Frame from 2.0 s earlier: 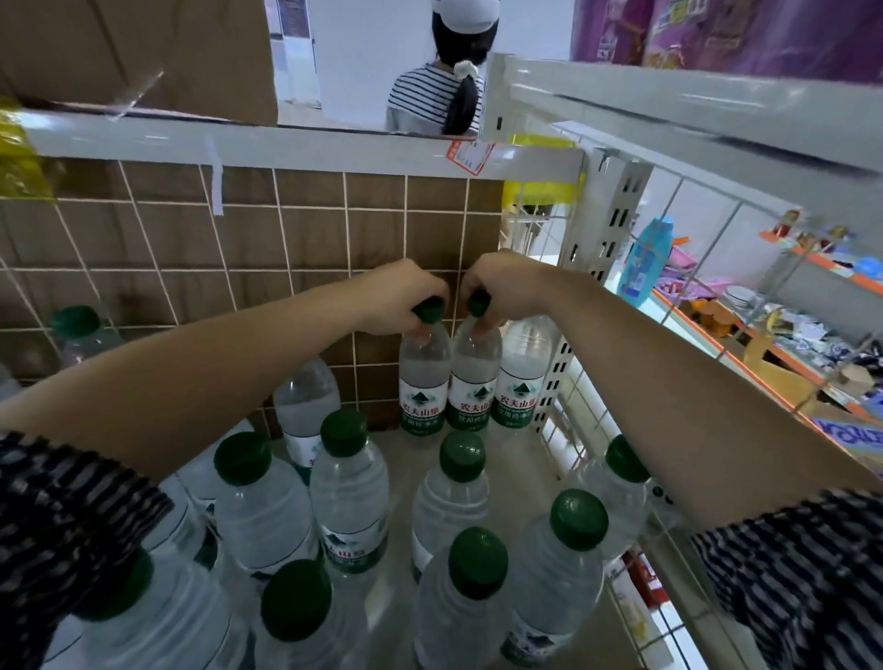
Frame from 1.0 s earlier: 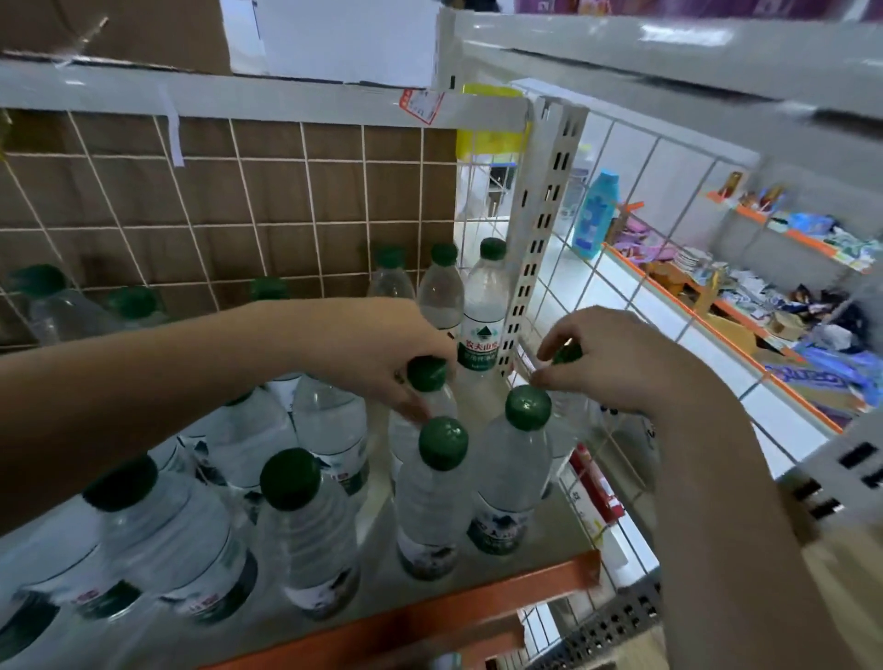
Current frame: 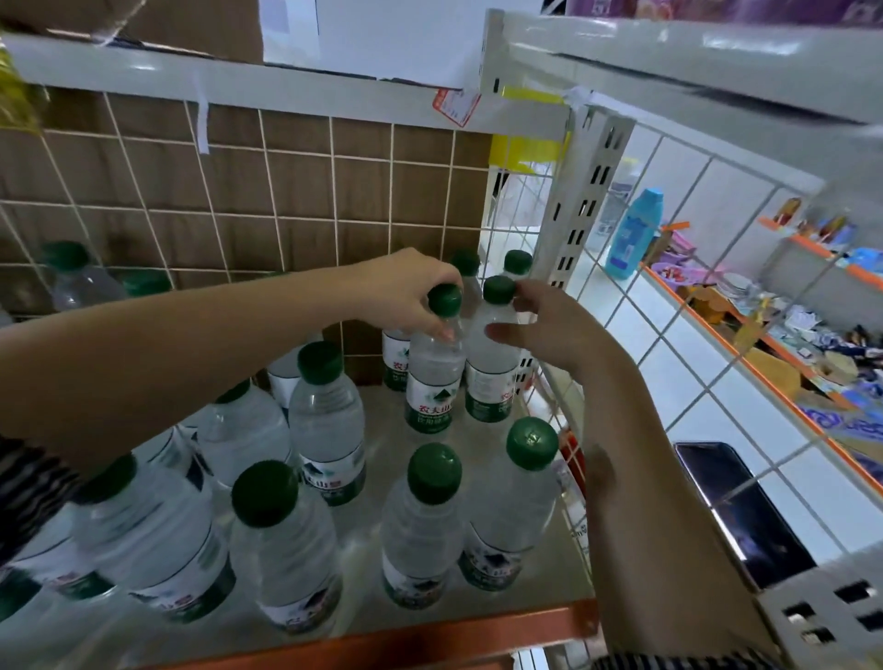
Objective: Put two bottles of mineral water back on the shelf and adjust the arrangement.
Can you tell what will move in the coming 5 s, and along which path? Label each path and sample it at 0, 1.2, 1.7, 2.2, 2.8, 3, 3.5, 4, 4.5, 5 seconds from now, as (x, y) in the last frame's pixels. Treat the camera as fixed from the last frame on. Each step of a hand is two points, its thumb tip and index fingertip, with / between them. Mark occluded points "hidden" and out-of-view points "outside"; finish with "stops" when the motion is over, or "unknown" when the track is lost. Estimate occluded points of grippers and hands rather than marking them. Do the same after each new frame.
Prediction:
green-capped water bottle: (436, 362) (460, 355) (459, 368) (459, 368) (459, 368) (459, 368) (459, 368) (459, 368) (459, 368) hidden
green-capped water bottle: (493, 352) (514, 355) (516, 355) (506, 380) (506, 380) (506, 380) (506, 380) (506, 380) (506, 380) hidden
green-capped water bottle: (287, 373) (287, 373) (287, 373) (287, 373) (294, 327) (316, 304) (352, 319) (351, 331) stops
green-capped water bottle: hidden hidden hidden (188, 392) (222, 349) (255, 317) (299, 323) (296, 333) stops
green-capped water bottle: hidden hidden hidden (144, 352) (144, 352) (144, 352) (144, 352) (144, 352) (110, 329) (159, 303)
green-capped water bottle: hidden hidden hidden hidden (35, 316) (35, 316) (35, 316) (35, 316) outside (70, 307)
left hand: (457, 334)/(462, 303) (482, 327)/(482, 293) (464, 310)/(476, 269) (260, 278)/(269, 276) (230, 322)/(234, 302) (270, 285)/(261, 267) (301, 286)/(312, 259) (214, 232)/(217, 217) (70, 276)/(89, 246) (135, 279)/(156, 253)
right hand: (487, 328)/(494, 286) (507, 309)/(522, 288) (501, 298)/(524, 267) (333, 244)/(324, 240) (284, 286)/(282, 267) (300, 261)/(308, 239) (340, 282)/(344, 258) (304, 252)/(311, 226) (141, 302)/(123, 276) (185, 265)/(202, 249)

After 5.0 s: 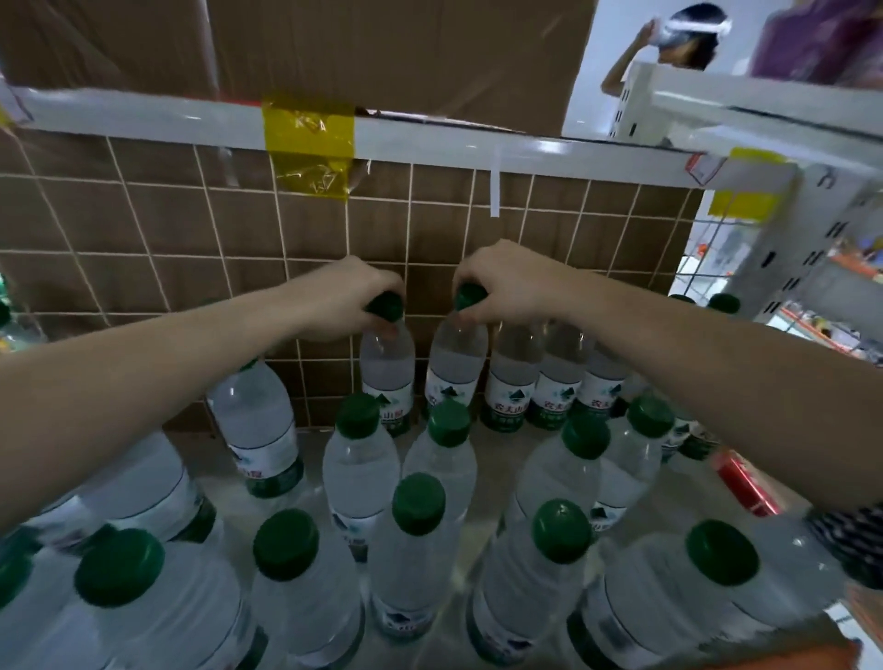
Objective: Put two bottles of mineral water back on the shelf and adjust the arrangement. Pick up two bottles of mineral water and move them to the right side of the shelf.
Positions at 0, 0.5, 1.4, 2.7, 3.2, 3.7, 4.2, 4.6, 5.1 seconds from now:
green-capped water bottle: (455, 356) (471, 369) (440, 381) hidden hidden hidden hidden hidden hidden
green-capped water bottle: (388, 362) (422, 362) (405, 367) (405, 367) hidden hidden hidden hidden hidden
green-capped water bottle: (257, 426) (257, 426) (257, 426) (356, 371) (349, 395) stops
green-capped water bottle: hidden hidden (201, 382) (304, 372) (294, 398) stops
green-capped water bottle: (145, 490) (145, 490) (145, 490) (145, 490) (145, 490) (164, 440) (238, 377) (239, 379) (170, 418)
green-capped water bottle: hidden hidden outside outside outside outside (111, 388) (136, 385) (44, 409)
left hand: (392, 329)/(403, 303) (424, 331)/(427, 300) (168, 328)/(199, 314) (298, 324)/(312, 295) (195, 318)/(200, 325) (25, 437)/(2, 411) (169, 350)/(155, 326) (166, 347)/(175, 310) outside/(9, 373)
right hand: (452, 317)/(456, 300) (465, 326)/(460, 309) (243, 349)/(234, 302) (366, 318)/(342, 307) (158, 367)/(165, 346) (108, 404)/(115, 380) (228, 334)/(208, 312) (236, 325)/(206, 300) (63, 384)/(63, 372)

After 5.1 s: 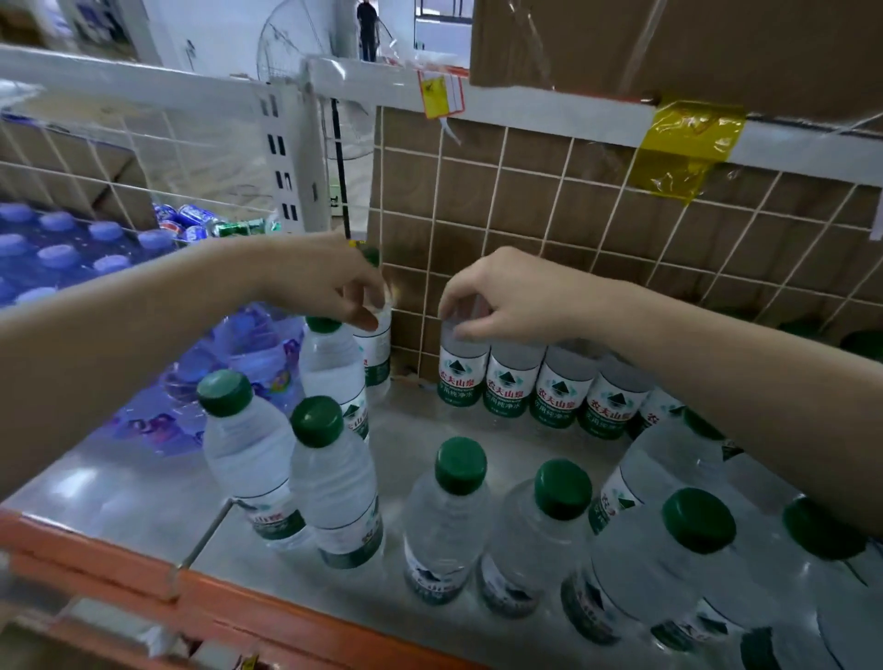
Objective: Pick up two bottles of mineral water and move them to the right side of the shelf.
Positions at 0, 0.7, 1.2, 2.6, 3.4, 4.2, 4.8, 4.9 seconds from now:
green-capped water bottle: (334, 373) (391, 352) (416, 328) (384, 311) hidden hidden hidden hidden
green-capped water bottle: (444, 522) (470, 433) (492, 397) (394, 356) (373, 358) stops
green-capped water bottle: (252, 459) (252, 459) (252, 459) (237, 460) (324, 349) (310, 352) (238, 373) (238, 373)
left hand: (381, 321)/(388, 307) (409, 325)/(404, 298) (420, 296)/(442, 269) (221, 437)/(261, 401) (353, 314)/(353, 295) (346, 315)/(363, 280) (347, 370)/(384, 389) (354, 418)/(373, 398)
right hand: (448, 326)/(438, 315) (465, 392)/(456, 378) (500, 347)/(490, 336) (390, 326)/(392, 301) (382, 324)/(385, 297) (385, 321)/(412, 284) (480, 467)/(489, 423) (490, 484)/(519, 408)

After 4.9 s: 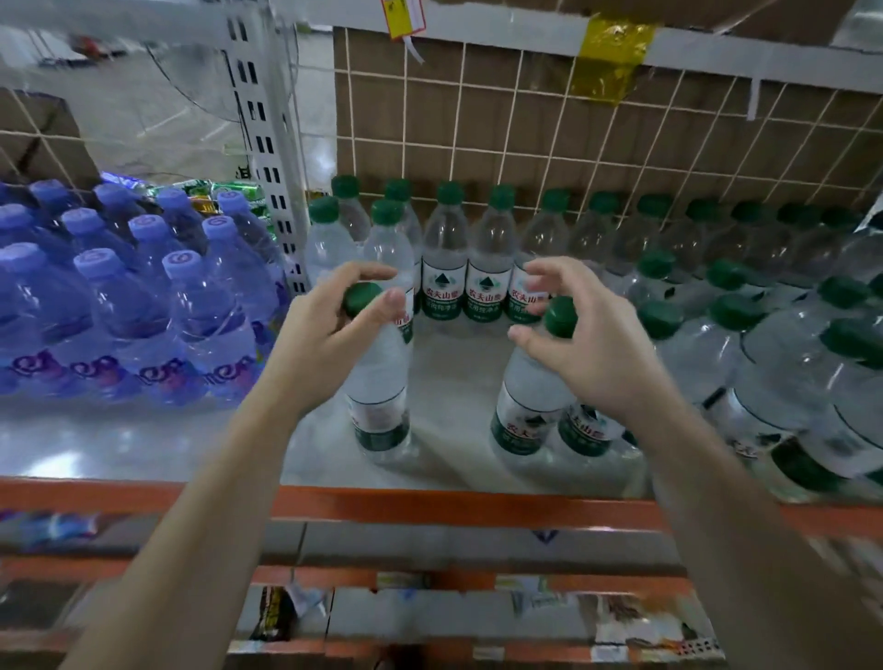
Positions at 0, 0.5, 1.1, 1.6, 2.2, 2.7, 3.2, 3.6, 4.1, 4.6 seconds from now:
green-capped water bottle: (377, 376) (371, 362) (359, 331) (372, 329) (328, 304) (325, 305) (332, 317) stops
green-capped water bottle: (535, 380) (498, 381) (448, 346) (453, 350) (456, 352) (438, 342) (396, 304) (395, 306) (391, 312) (391, 312)
left hand: (399, 288)/(401, 283) (412, 413)/(359, 376) (391, 392)/(346, 357) (391, 405)/(355, 376) (361, 374)/(322, 336) (348, 394)/(308, 354) (318, 434)/(320, 431) (331, 434)/(335, 429) (521, 306)/(526, 290) (670, 281)/(657, 254)
right hand: (509, 330)/(521, 270) (480, 441)/(506, 391) (409, 410)/(456, 365) (408, 414)/(462, 374) (414, 427)/(463, 387) (404, 419)/(446, 380) (375, 383)/(417, 346) (379, 389)/(411, 343) (546, 269)/(537, 261) (706, 289)/(683, 263)

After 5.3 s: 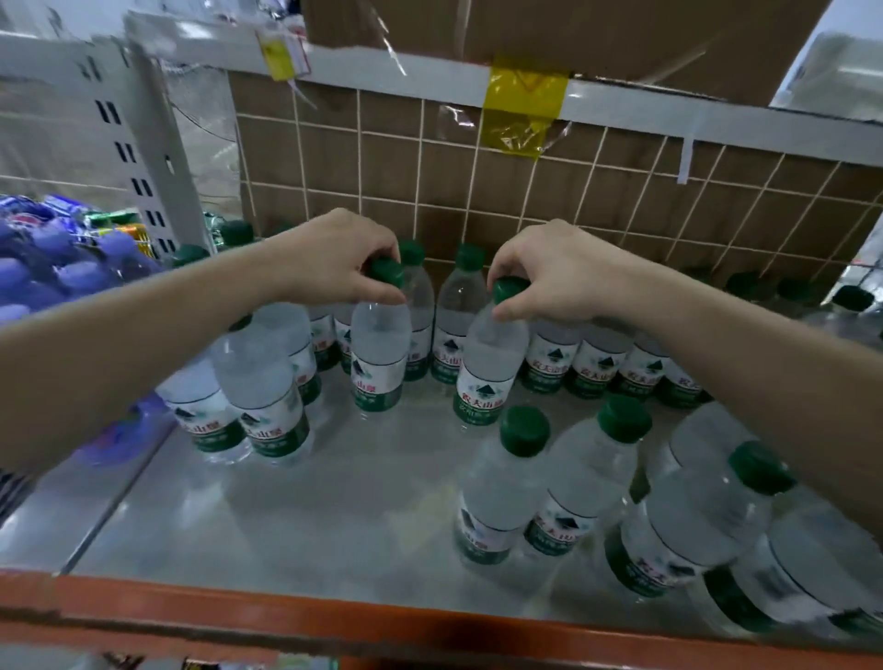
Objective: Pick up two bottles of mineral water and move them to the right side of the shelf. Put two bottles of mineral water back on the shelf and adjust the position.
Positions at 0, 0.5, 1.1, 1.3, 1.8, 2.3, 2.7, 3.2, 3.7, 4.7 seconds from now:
green-capped water bottle: (379, 338) (346, 334) (341, 343) (342, 359) (342, 359) (342, 359) (342, 359) (342, 359) (342, 359) hidden
green-capped water bottle: (491, 354) (410, 346) (396, 349) (397, 358) (397, 358) (397, 358) (397, 358) (397, 358) (397, 358) hidden
green-capped water bottle: hidden hidden hidden hidden (751, 424) (732, 432) (577, 345) (453, 350) (456, 359) (456, 359)
green-capped water bottle: hidden hidden hidden hidden (816, 446) (799, 447) (642, 369) (511, 349) stops
green-capped water bottle: hidden hidden hidden hidden (811, 563) (811, 563) (811, 563) (811, 563) (811, 563) (857, 567)
left hand: (408, 298)/(391, 277) (367, 296)/(344, 269) (366, 293)/(346, 266) (429, 282)/(431, 257) (694, 359)/(690, 334) (767, 414)/(747, 392) (611, 310)/(587, 299) (479, 309)/(464, 293) (534, 311)/(519, 280) outside
right hand: (487, 312)/(486, 283) (401, 302)/(402, 280) (383, 304)/(396, 284) (452, 291)/(453, 272) (725, 344)/(714, 333) (790, 404)/(780, 380) (640, 331)/(637, 314) (519, 311)/(505, 292) (546, 313)/(536, 298) outside

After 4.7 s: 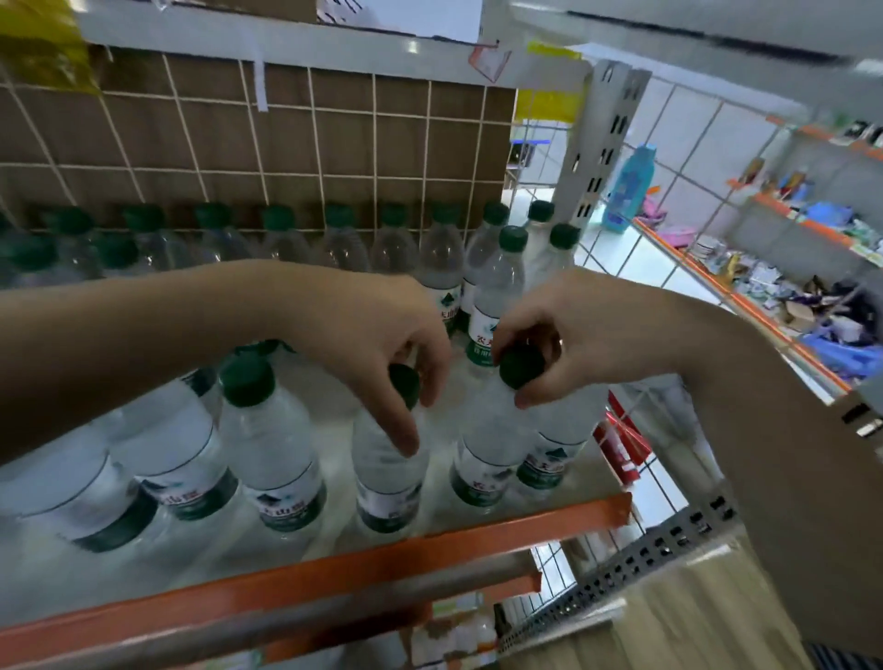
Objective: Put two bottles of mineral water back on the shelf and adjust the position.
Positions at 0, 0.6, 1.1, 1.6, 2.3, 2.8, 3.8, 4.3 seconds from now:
green-capped water bottle: (389, 453) (255, 299) (204, 310) (206, 313) (241, 305) stops
green-capped water bottle: (494, 431) (366, 330) (288, 313) (284, 312) hidden hidden (286, 327) (286, 327)
green-capped water bottle: (272, 445) (272, 445) (272, 445) (272, 445) (272, 445) (308, 426) (341, 315) (341, 312)
green-capped water bottle: (563, 435) (563, 435) (563, 435) (563, 435) (563, 435) (557, 413) (395, 304) (396, 307)
left hand: (426, 442)/(434, 407) (260, 265)/(270, 251) (211, 275)/(242, 254) (211, 272)/(234, 244) (278, 413)/(319, 372) (341, 390)/(337, 359) (356, 270)/(343, 248) (350, 264)/(344, 232)
right hand: (506, 405)/(491, 366) (352, 282)/(348, 265) (274, 271)/(265, 257) (262, 268)/(254, 248) (428, 334)/(443, 334) (541, 368)/(556, 356) (378, 271)/(383, 248) (376, 265)/(395, 228)

